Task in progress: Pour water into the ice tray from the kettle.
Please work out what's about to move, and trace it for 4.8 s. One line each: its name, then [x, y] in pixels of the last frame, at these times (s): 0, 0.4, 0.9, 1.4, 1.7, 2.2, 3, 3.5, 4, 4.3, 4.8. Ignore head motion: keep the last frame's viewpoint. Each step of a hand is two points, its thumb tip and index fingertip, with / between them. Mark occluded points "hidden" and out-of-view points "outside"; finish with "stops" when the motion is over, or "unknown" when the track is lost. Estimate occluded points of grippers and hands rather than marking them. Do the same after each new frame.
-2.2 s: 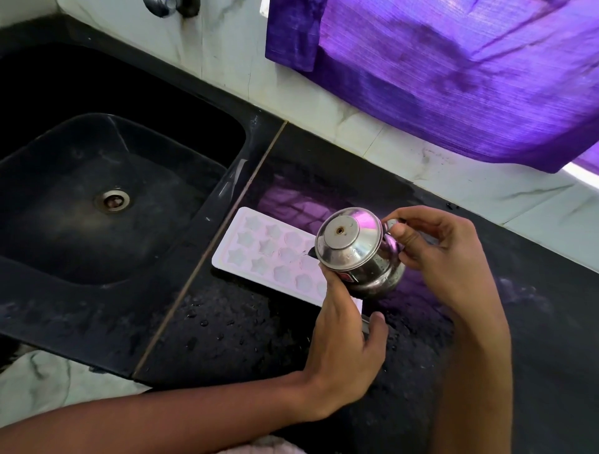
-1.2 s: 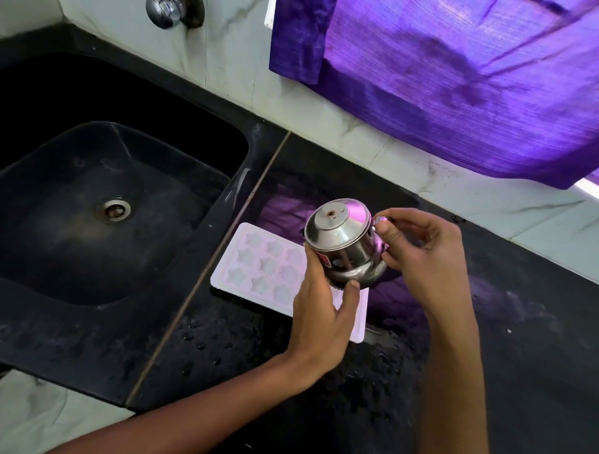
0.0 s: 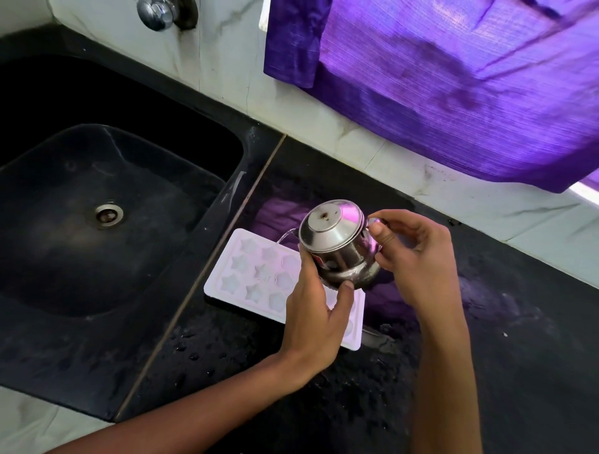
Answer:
small steel kettle: [341, 243] [333, 256] [333, 261] [338, 258] [333, 260] [328, 278] [335, 275] [328, 260] [310, 238] [306, 228] [309, 226]
left hand: [350, 280]/[317, 228] [356, 302]/[308, 242] [355, 307]/[314, 249] [362, 305]/[311, 243] [363, 312]/[305, 247] [361, 335]/[306, 263] [367, 336]/[309, 262] [357, 315]/[295, 250] [334, 281]/[282, 230] [327, 267]/[281, 223] [329, 265]/[291, 219]
right hand: [371, 222]/[366, 218] [361, 231]/[356, 225] [356, 233]/[354, 226] [368, 230]/[361, 226] [370, 233]/[358, 231] [364, 244]/[344, 247] [375, 236]/[355, 241] [374, 223]/[356, 219] [342, 202]/[326, 199] [334, 194]/[320, 190] [333, 190]/[319, 185]

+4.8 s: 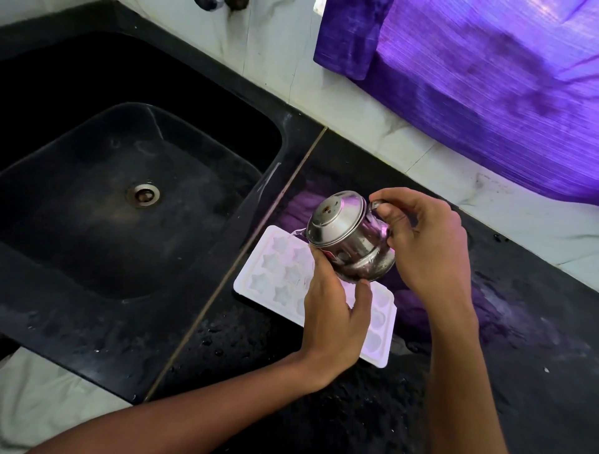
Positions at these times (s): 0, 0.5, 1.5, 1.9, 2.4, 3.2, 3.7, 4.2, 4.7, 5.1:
small steel kettle: [350, 236] [351, 238] [352, 251] [341, 258] [334, 267] [340, 262] [345, 247] [363, 203] [353, 172] [349, 170]
left hand: [367, 280]/[331, 226] [372, 284]/[323, 226] [376, 305]/[326, 238] [379, 316]/[309, 250] [376, 326]/[305, 258] [377, 322]/[304, 254] [372, 300]/[317, 234] [375, 215]/[356, 202] [359, 175]/[346, 169] [349, 176]/[341, 164]
right hand: [382, 200]/[367, 194] [394, 208]/[375, 202] [393, 216]/[374, 208] [382, 221]/[363, 216] [370, 229]/[350, 224] [386, 227]/[368, 222] [399, 224]/[385, 219] [412, 204]/[402, 196] [385, 182]/[377, 174] [378, 182]/[372, 173]

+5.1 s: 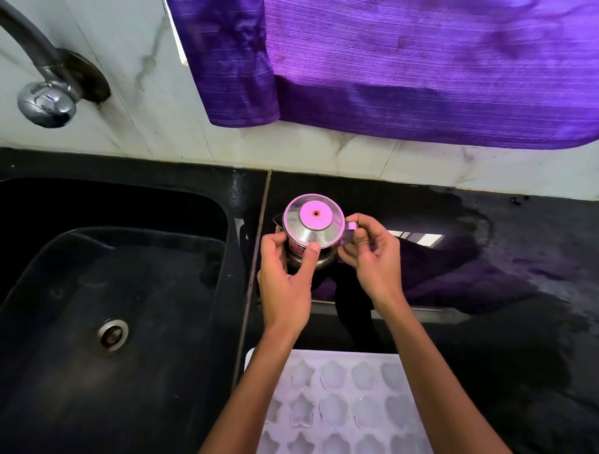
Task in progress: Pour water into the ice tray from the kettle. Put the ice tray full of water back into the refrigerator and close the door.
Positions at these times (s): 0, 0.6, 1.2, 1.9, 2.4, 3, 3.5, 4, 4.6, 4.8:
white ice tray: [334, 410] [334, 410] [334, 410] [347, 400] [347, 403] [286, 443] outside hidden hidden hidden
left hand: [315, 242]/[298, 235] [273, 301]/[256, 274] [228, 437]/[224, 400] [232, 453]/[237, 423] outside/[240, 432] outside outside unknown
right hand: [353, 225]/[340, 220] [387, 270]/[381, 255] [477, 409]/[465, 395] [455, 444]/[448, 408] [454, 444]/[445, 408] outside/[410, 415] outside unknown

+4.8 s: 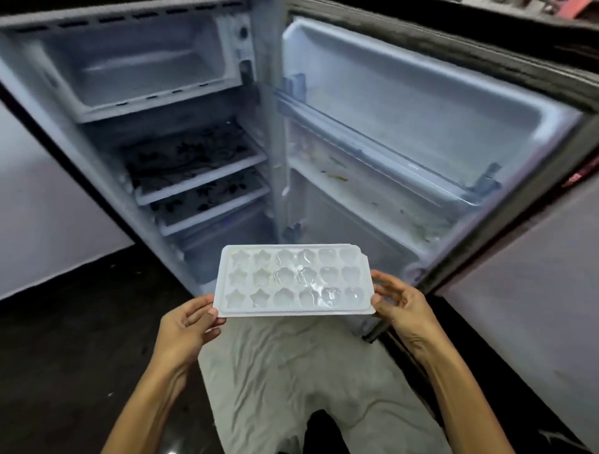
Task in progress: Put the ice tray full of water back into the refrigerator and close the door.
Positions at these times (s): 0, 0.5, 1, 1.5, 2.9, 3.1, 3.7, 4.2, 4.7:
white ice tray: [295, 278] [229, 208] [190, 130] [155, 76] hidden [136, 66] stops
left hand: [215, 311]/[218, 297] [164, 269]/[165, 255] [132, 193]/[133, 183] [101, 115]/[103, 108] unknown
right hand: [368, 300]/[367, 276] [298, 215]/[291, 199] [265, 145]/[257, 134] [224, 84]/[219, 75] unknown

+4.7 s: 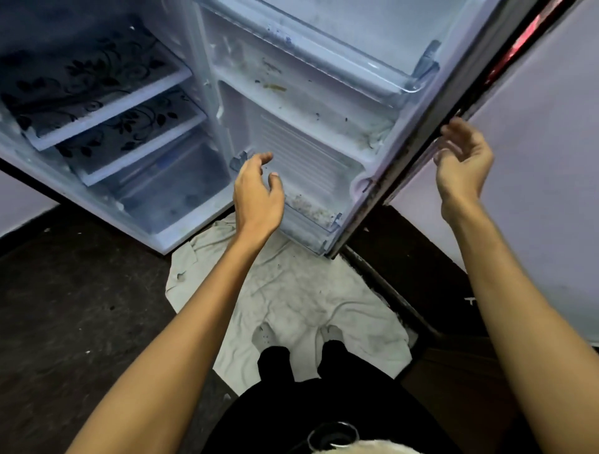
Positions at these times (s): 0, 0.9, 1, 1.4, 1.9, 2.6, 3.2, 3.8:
maroon refrigerator door: [328, 103] [322, 105] [316, 108] [286, 122] [184, 117] [132, 72] [122, 54] [111, 51]
left hand: [272, 171]/[271, 152] [378, 163]/[369, 142] [378, 164]/[368, 143] [335, 201]/[325, 177] [212, 263]/[179, 236] [31, 186]/outside outside outside
right hand: [444, 161]/[447, 124] [459, 130]/[467, 92] [458, 139]/[463, 100] [409, 182]/[401, 157] [309, 208]/[291, 200] outside outside outside

